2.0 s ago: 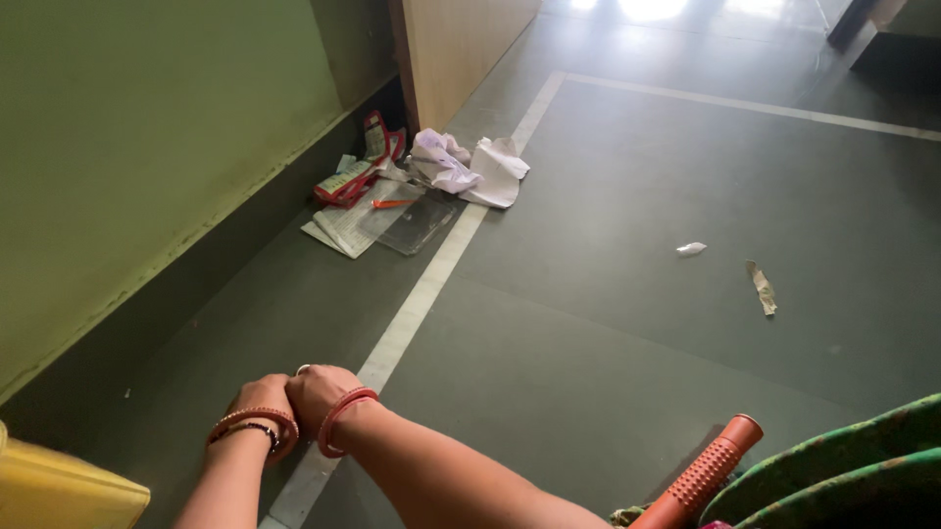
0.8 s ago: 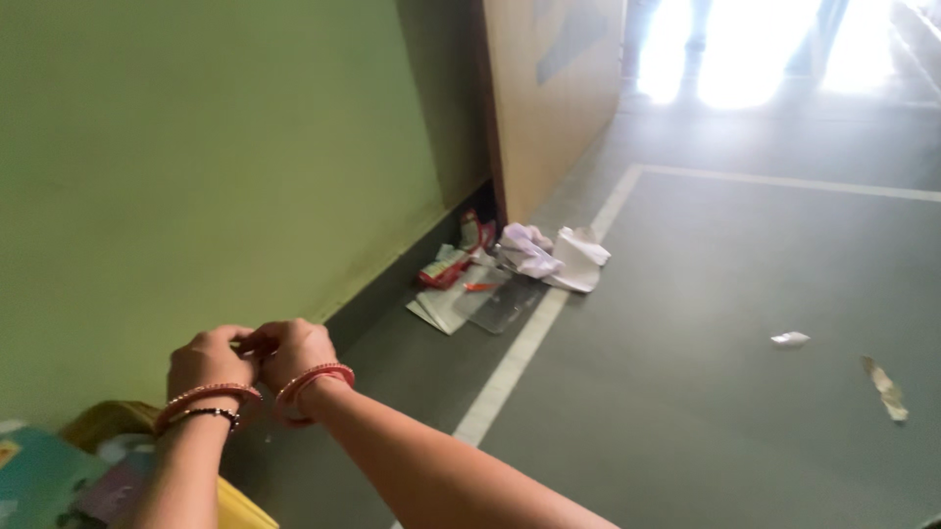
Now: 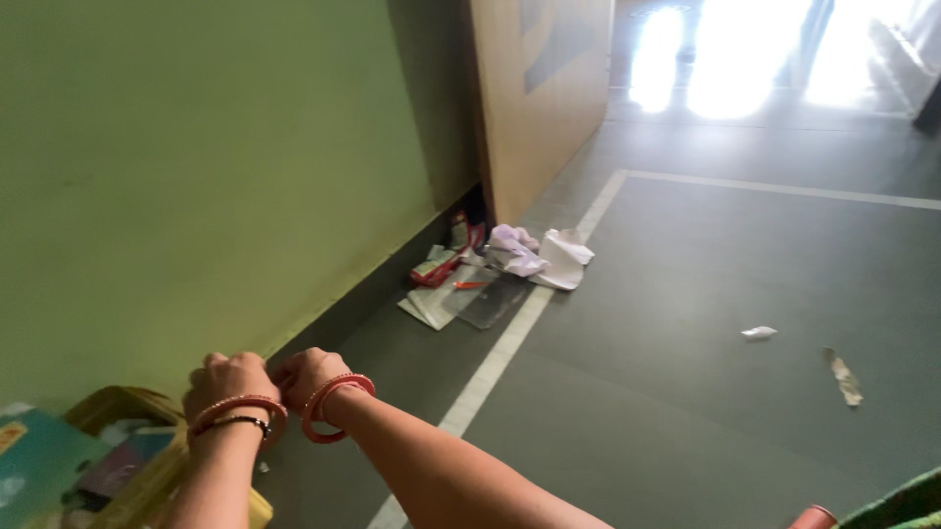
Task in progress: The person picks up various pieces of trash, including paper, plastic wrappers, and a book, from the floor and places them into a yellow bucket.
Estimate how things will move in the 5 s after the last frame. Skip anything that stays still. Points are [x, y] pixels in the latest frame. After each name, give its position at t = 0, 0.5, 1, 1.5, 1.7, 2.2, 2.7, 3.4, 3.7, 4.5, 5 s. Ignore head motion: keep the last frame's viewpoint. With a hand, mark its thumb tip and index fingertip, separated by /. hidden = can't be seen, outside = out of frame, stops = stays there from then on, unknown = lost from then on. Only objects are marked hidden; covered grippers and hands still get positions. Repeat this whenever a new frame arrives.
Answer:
crumpled lavender-white paper: [515, 251] [515, 251] [515, 251] [515, 251] [515, 251] [515, 251] [496, 257] [447, 288] [439, 318] [378, 321] [362, 335]
white lined paper sheet: [563, 259] [563, 259] [563, 259] [563, 259] [563, 259] [563, 259] [561, 248] [518, 268] [512, 290] [496, 342] [496, 342]
crumpled handwritten paper: [526, 240] [526, 240] [526, 240] [526, 240] [526, 240] [526, 240] [518, 231] [465, 266] [457, 291] [449, 323] [443, 348]
red-edged plastic wrapper: [441, 260] [441, 260] [441, 260] [441, 260] [441, 260] [441, 260] [441, 260] [388, 300] [379, 326] [362, 362] [362, 362]
left hand: [263, 382]/[252, 377] [374, 400]/[370, 394] [455, 363]/[458, 323] [509, 317]/[511, 300] [529, 305]/[526, 268] [523, 264]/[512, 209] [506, 279]/[491, 250] [453, 327]/[433, 291] [452, 350]/[429, 313] [369, 342]/[369, 280] [324, 331]/[316, 317]
right hand: [282, 396]/[277, 385] [387, 414]/[387, 401] [484, 371]/[457, 333] [560, 315]/[540, 278] [573, 283]/[557, 250] [544, 251]/[544, 198] [524, 260]/[522, 240] [474, 293]/[473, 274] [462, 315]/[458, 302] [406, 354]/[405, 315] [367, 307]/[357, 295]

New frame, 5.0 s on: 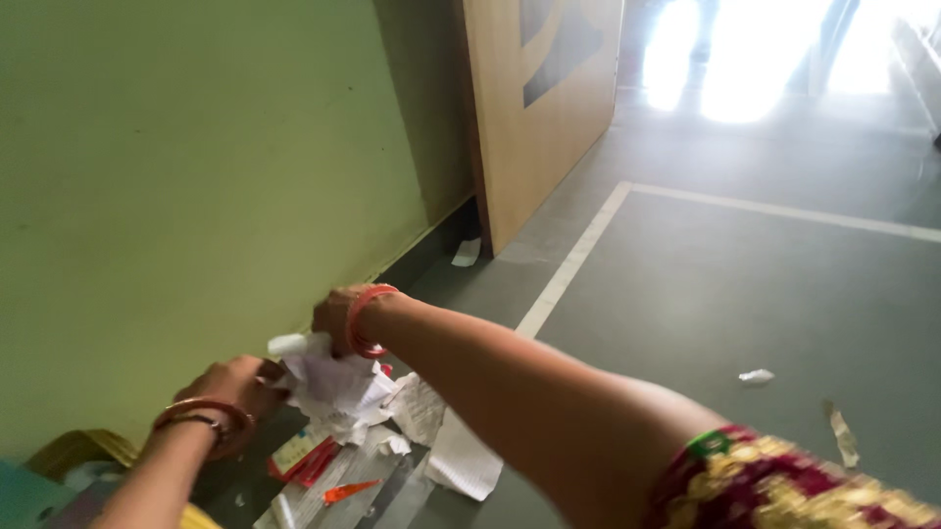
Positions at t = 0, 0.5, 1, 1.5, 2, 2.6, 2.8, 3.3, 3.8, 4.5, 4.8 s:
crumpled lavender-white paper: [332, 385] [171, 352] [1, 457] [36, 523] [75, 526] [80, 516] stops
clear plastic sheet: [370, 489] [370, 489] [370, 489] [370, 489] [370, 489] [370, 489] [370, 489] [407, 462] [410, 453] [381, 478] [371, 443]
orange plastic scrap: [348, 491] [348, 491] [348, 491] [348, 491] [348, 491] [348, 491] hidden hidden hidden [378, 456] [389, 441]
left hand: [291, 385]/[284, 366] [127, 319]/[107, 314] outside outside outside [291, 393]/[292, 377] [365, 407]/[364, 391] [389, 423]/[385, 406] [383, 430]/[386, 426] [330, 432]/[329, 402] [341, 419]/[347, 404]
right hand: [338, 357]/[328, 342] [209, 326]/[178, 306] [32, 475]/[28, 452] [79, 524]/[74, 512] outside/[123, 525] [320, 444]/[307, 393] [399, 449]/[378, 403] [424, 468]/[397, 418] [397, 449]/[397, 420] [374, 433]/[374, 424] [355, 370]/[363, 364]

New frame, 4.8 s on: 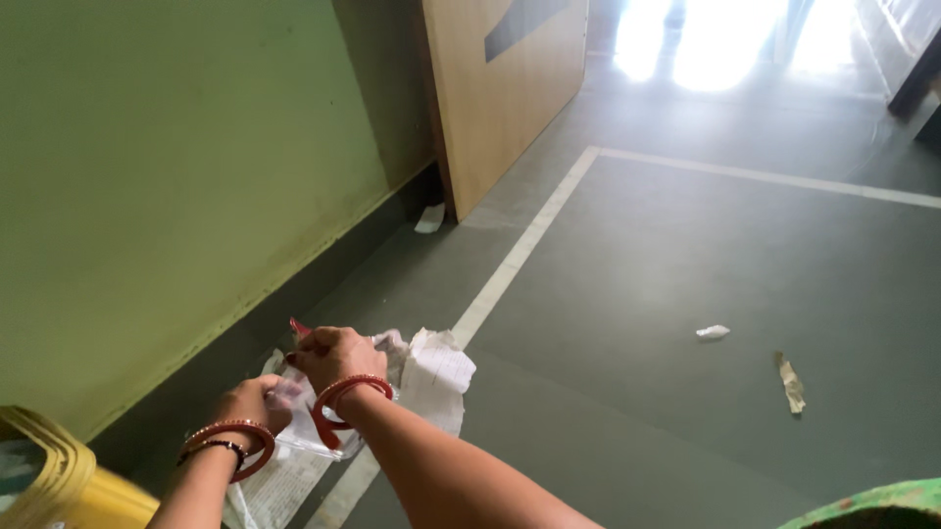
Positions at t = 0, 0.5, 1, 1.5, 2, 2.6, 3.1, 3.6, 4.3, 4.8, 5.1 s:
clear plastic sheet: [290, 433] [186, 362] outside outside outside outside outside outside outside outside outside
orange plastic scrap: [326, 431] [328, 452] [329, 472] stops
left hand: [285, 408]/[293, 392] [188, 351]/[198, 346] outside outside outside outside outside outside outside outside outside
right hand: [289, 356]/[301, 349] [244, 332]/[216, 323] outside outside outside outside outside outside outside outside outside

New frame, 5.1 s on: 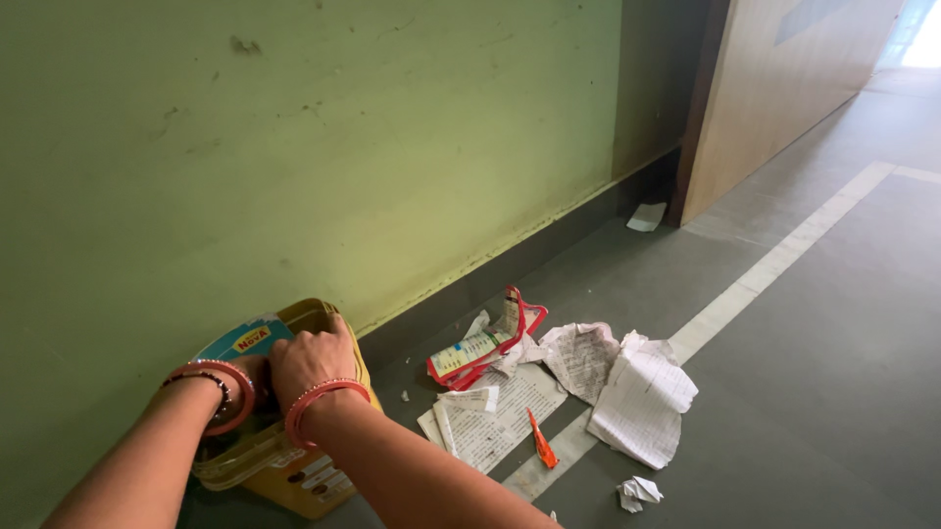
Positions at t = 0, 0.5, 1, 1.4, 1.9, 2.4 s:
left hand: [253, 401]/[264, 396] [248, 400]/[262, 396] [279, 364]/[276, 310] [412, 373]/[417, 327] [506, 452]/[505, 394] [534, 394]/[514, 385]
right hand: [294, 386]/[294, 381] [261, 377]/[281, 373] [329, 352]/[335, 325] [443, 376]/[447, 349] [547, 466]/[529, 410] [558, 461]/[554, 423]

